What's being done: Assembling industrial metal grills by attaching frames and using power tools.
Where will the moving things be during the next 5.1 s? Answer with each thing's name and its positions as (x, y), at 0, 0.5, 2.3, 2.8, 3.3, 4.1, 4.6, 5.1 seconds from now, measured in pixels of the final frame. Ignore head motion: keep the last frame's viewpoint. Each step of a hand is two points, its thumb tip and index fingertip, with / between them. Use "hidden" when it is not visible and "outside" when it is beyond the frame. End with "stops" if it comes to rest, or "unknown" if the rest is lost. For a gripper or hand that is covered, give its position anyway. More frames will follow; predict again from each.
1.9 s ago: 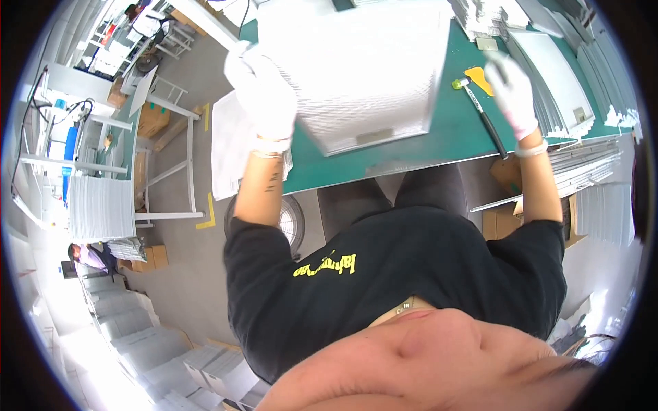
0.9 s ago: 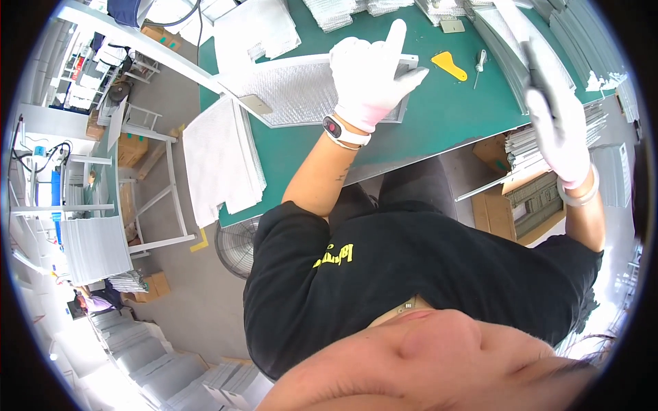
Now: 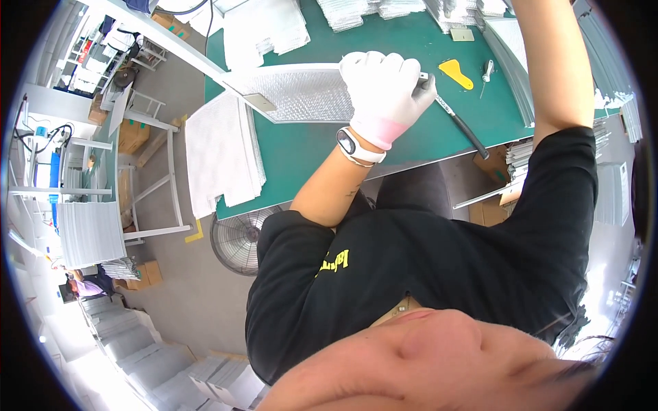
framed metal mesh grill: (321, 92) (323, 90) (327, 148) (352, 156) (389, 191) (399, 187) (397, 185) (392, 179)
power drill with grey screw feeder: hidden (380, 13) hidden (375, 39) (376, 86) (374, 88) (373, 86) hidden
left hand: (422, 78)/(413, 78) (423, 72)/(417, 74) (340, 235)/(336, 235) (331, 133)/(317, 137) (367, 188)/(354, 184) (376, 184)/(374, 166) (375, 185)/(372, 165) (376, 175)/(366, 161)

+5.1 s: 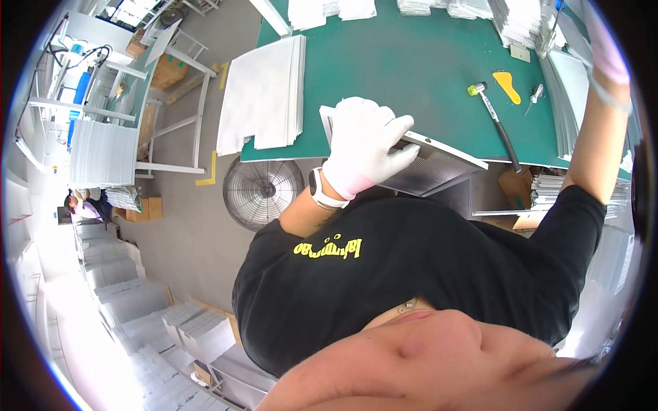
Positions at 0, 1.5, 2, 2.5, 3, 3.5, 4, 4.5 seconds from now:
framed metal mesh grill: (422, 164) (579, 97) stops
notched metal mesh sheet: hidden (379, 64) (389, 93) stops
left hand: (416, 147)/(411, 130) (392, 149)/(375, 120) (322, 10)/(307, 8) outside (283, 4)/outside (316, 10)/(292, 6) (304, 8)/outside (290, 8)/(275, 7)

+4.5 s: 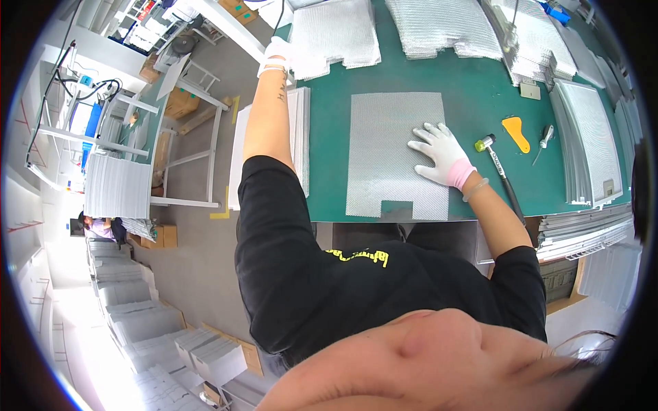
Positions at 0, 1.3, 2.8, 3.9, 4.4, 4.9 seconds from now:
notched metal mesh sheet: (331, 31) (401, 145) (405, 148) (405, 148) (405, 148) hidden
notched metal mesh sheet: (442, 26) (442, 26) (442, 26) (449, 34) (429, 91) (398, 148)
left hand: (298, 51)/(283, 48) (370, 190)/(344, 166) (368, 193)/(365, 165) (424, 8)/outside (370, 102)/(322, 67) (380, 187)/(355, 159)
right hand: (419, 167)/(412, 142) (440, 178)/(463, 143) (484, 77)/(492, 70) (471, 31)/(488, 23) (485, 94)/(487, 63) (449, 183)/(452, 160)

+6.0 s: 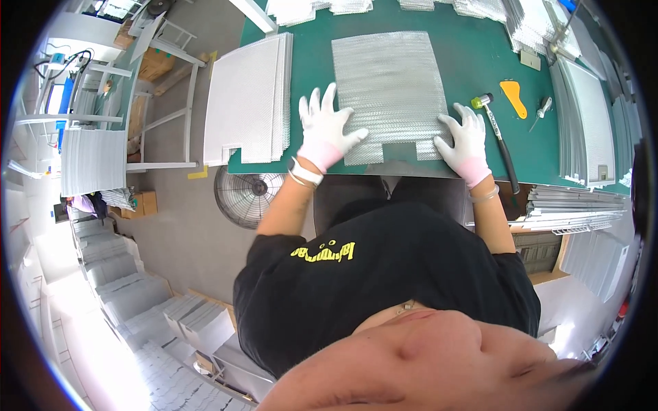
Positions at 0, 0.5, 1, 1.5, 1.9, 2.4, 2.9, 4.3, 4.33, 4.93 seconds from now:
notched metal mesh sheet: (319, 7) outside outside (394, 92) (387, 89) (388, 96) (388, 95) (395, 94) (395, 94) hidden
notched metal mesh sheet: hidden hidden hidden hidden hidden hidden hidden (465, 54) (422, 58) (390, 88)
left hand: (360, 127)/(347, 101) (276, 10)/(271, 11) outside (314, 138)/(310, 113) (350, 151)/(328, 121) (354, 147)/(341, 123) (352, 147)/(344, 126) (407, 130)/(411, 104) (405, 120)/(406, 93) (371, 132)/(346, 100)
right hand: (441, 137)/(444, 116) (439, 140)/(444, 118) (444, 142)/(450, 121) (485, 137)/(483, 94) (444, 121)/(461, 82) (437, 127)/(446, 100) (439, 122)/(444, 106) (474, 95)/(518, 67) (448, 119)/(489, 82) (439, 130)/(457, 92)

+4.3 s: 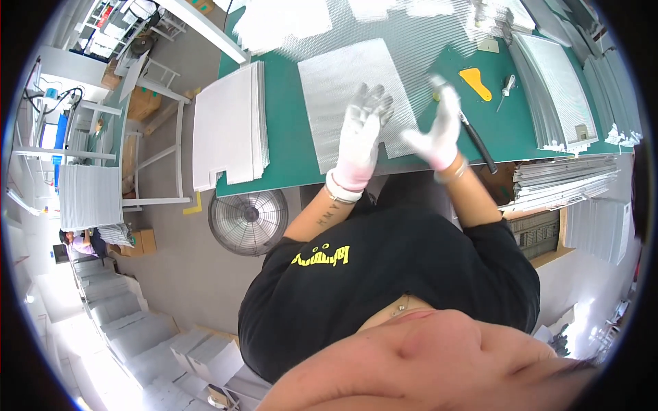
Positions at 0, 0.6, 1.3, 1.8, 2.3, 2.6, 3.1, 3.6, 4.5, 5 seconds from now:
notched metal mesh sheet: (375, 62) (355, 97) (355, 103) (364, 122) (360, 127) (365, 126) (363, 129) (362, 128) (374, 144) (377, 135)
small grey latch plate: (488, 44) (488, 44) (488, 44) (488, 44) (408, 164) (382, 197) (379, 189) (378, 192) (413, 195) (405, 186)
left hand: (369, 120)/(367, 96) (344, 140)/(318, 114) (345, 144)/(323, 120) (347, 173)/(336, 142) (353, 195)/(365, 199) (355, 185)/(365, 190) (362, 186)/(370, 189) (372, 189)/(380, 192) (412, 181)/(423, 156) (403, 169)/(413, 147)
right hand: (410, 113)/(441, 69) (408, 128)/(419, 89) (408, 131)/(413, 107) (484, 44)/(498, 33) (420, 165)/(416, 154) (388, 198)/(382, 193) (387, 188)/(384, 185) (401, 175)/(395, 181) (431, 181)/(420, 178) (409, 170)/(400, 172)

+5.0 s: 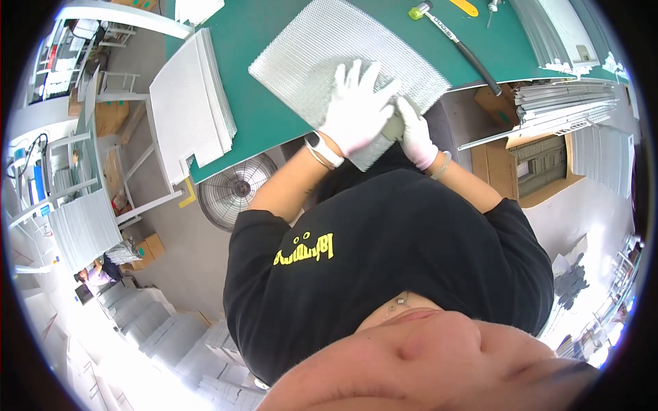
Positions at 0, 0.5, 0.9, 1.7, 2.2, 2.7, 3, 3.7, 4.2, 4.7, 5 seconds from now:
notched metal mesh sheet: (347, 72) (325, 32) (325, 32) (325, 32) (325, 32) (329, 53) (315, 13) (332, 7) (324, 20) (324, 19) (331, 4)
small grey latch plate: (394, 123) (337, 73) (337, 73) (337, 73) (337, 73) (316, 104) (318, 54) (335, 44) (345, 55) (345, 57) (364, 61)
bendable aluminium frame strip: (514, 133) (518, 133) (505, 115) (429, 114) (412, 107) (425, 143) (424, 140) (436, 142) (451, 135) (445, 151) (457, 165)
left hand: (387, 105)/(394, 77) (395, 165)/(404, 156) (379, 132)/(385, 110) (295, 77)/(266, 60) (261, 32)/(249, 30) (368, 104)/(384, 97) (382, 45)/(390, 37) (390, 28)/(402, 28) (393, 71)/(408, 61) (280, 81)/(280, 61) (286, 95)/(263, 72)
right hand: (394, 105)/(385, 108) (483, 133)/(485, 136) (449, 120)/(443, 109) outside (367, 14)/(377, 1) (397, 84)/(402, 54) (407, 94)/(405, 66) (416, 102)/(418, 75) (396, 37)/(392, 29) (403, 43)/(396, 36) (434, 51)/(420, 29)

